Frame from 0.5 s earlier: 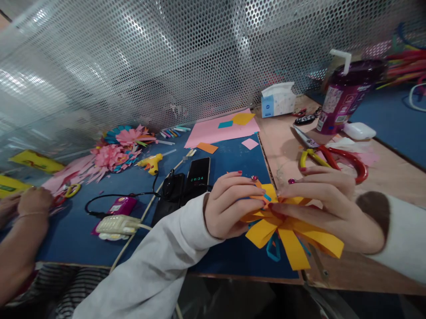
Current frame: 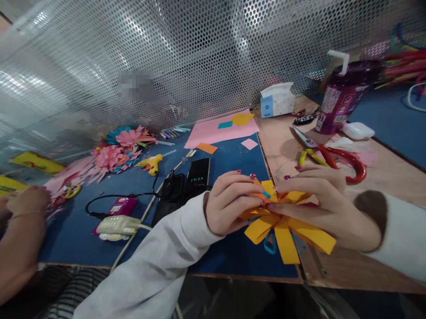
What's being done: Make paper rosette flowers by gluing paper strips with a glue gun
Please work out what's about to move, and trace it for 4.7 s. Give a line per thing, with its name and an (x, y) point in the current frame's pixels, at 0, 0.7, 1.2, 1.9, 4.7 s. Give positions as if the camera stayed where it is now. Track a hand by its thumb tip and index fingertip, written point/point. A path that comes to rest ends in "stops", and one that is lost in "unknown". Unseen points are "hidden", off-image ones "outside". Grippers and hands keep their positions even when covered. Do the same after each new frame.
paper rosette with pink flower and yellow loops: (278, 218) (246, 161) (262, 166) (246, 175) (243, 181)
orange notched paper strip: hidden (274, 204) (274, 204) (274, 204) (111, 147)
left hand: (262, 215)/(263, 203) (243, 173)/(238, 168) (248, 170)/(252, 180) (239, 175)/(230, 161) (129, 139)/(138, 142)
right hand: (284, 204)/(271, 205) (285, 185)/(294, 139) (279, 165)/(273, 155) (269, 179)/(279, 182) unknown

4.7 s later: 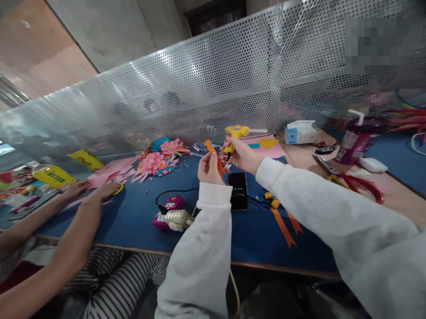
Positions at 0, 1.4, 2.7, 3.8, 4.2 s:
orange notched paper strip: (214, 156) (225, 155) (226, 155) (226, 156) (223, 161)
left hand: (214, 151)/(212, 153) (222, 158)/(221, 160) stops

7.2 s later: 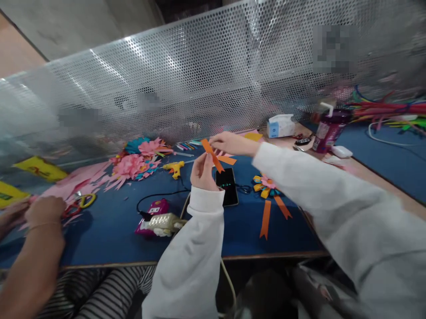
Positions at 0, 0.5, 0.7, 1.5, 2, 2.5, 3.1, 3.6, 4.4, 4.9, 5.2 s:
paper rosette with pink flower and yellow loops: (266, 185) (266, 185) (272, 181) (266, 176) (265, 170) (260, 175) (267, 179) (270, 180) (277, 181) (284, 184) (283, 183)
orange notched paper strip: (212, 154) (281, 163) (291, 163) (298, 174) (299, 193) (297, 181) (304, 185) (305, 157) (301, 155) stops
left hand: (211, 153)/(209, 153) (276, 161)/(274, 160) (278, 170)/(281, 168) (268, 179)/(268, 181) (265, 168)/(263, 169) (258, 165)/(257, 166) (264, 171)/(266, 171) unknown

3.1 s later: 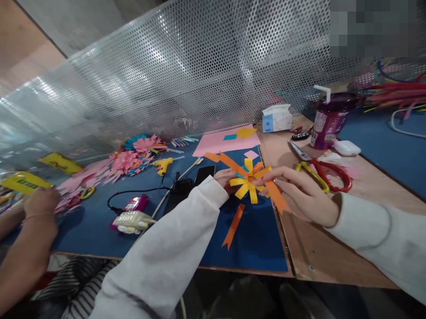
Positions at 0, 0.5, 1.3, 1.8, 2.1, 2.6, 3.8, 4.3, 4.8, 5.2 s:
paper rosette with pink flower and yellow loops: (249, 181) (253, 182) (260, 184) (263, 188) (263, 187) (263, 187) (263, 188) (249, 181) stops
orange notched paper strip: (274, 193) (278, 158) (275, 155) (275, 157) (274, 157) (272, 160) (266, 158) (259, 204) (269, 203) (264, 200)
right hand: (273, 180)/(263, 181) (272, 168)/(275, 172) (273, 167)/(273, 170) (271, 168)/(267, 170) (270, 167)/(268, 173) (267, 171)/(268, 170) (268, 171)/(266, 158) (280, 162)/(277, 155) (273, 177)/(266, 173) (268, 195)/(268, 196)

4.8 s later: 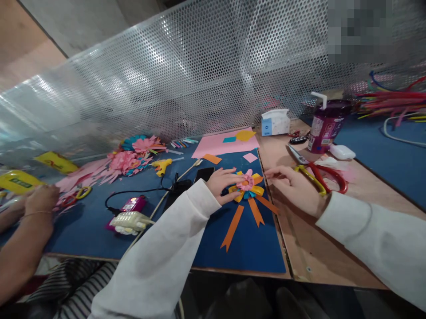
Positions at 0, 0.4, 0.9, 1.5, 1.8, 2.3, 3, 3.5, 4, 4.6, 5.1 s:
orange notched paper strip: (268, 205) (263, 201) (265, 204) (264, 204) (263, 203) (265, 205) (260, 205) (261, 205) (258, 201) (261, 205) (263, 206)
left hand: (238, 193)/(245, 180) (243, 198)/(250, 186) (248, 207)/(251, 186) (257, 210)/(255, 188) (256, 210)/(256, 189) (250, 205)/(251, 180) (242, 197)/(249, 181) (241, 195)/(251, 184) (241, 193)/(249, 178) (236, 241)/(236, 214) (235, 246)/(239, 212)
right hand: (272, 179)/(265, 175) (267, 197)/(267, 197) (266, 211)/(262, 206) (264, 213)/(261, 209) (265, 211)/(263, 210) (275, 189)/(263, 178) (263, 207)/(256, 204) (264, 207)/(261, 208) (262, 211)/(254, 207) (248, 189)/(246, 182) (251, 185)/(249, 184)

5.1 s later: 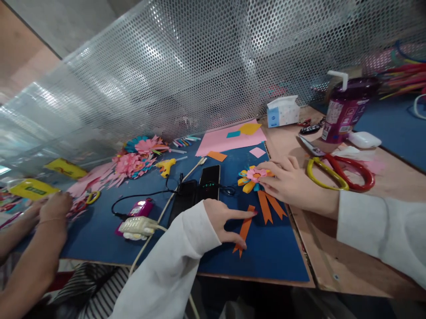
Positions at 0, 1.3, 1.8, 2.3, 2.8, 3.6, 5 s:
paper rosette with pink flower and yellow loops: (255, 177) (256, 188) (254, 191) (256, 189) (251, 194) stops
orange notched paper strip: (276, 206) (281, 223) (280, 230) (277, 226) (277, 234) stops
left hand: (249, 250)/(249, 211) (248, 229)/(250, 214) (247, 234)/(249, 216) (251, 240)/(252, 189) (254, 234)/(250, 184) stops
right hand: (261, 183)/(258, 182) (263, 197)/(262, 192) (263, 203)/(259, 198) (263, 198)/(260, 192) (260, 205)/(256, 202) stops

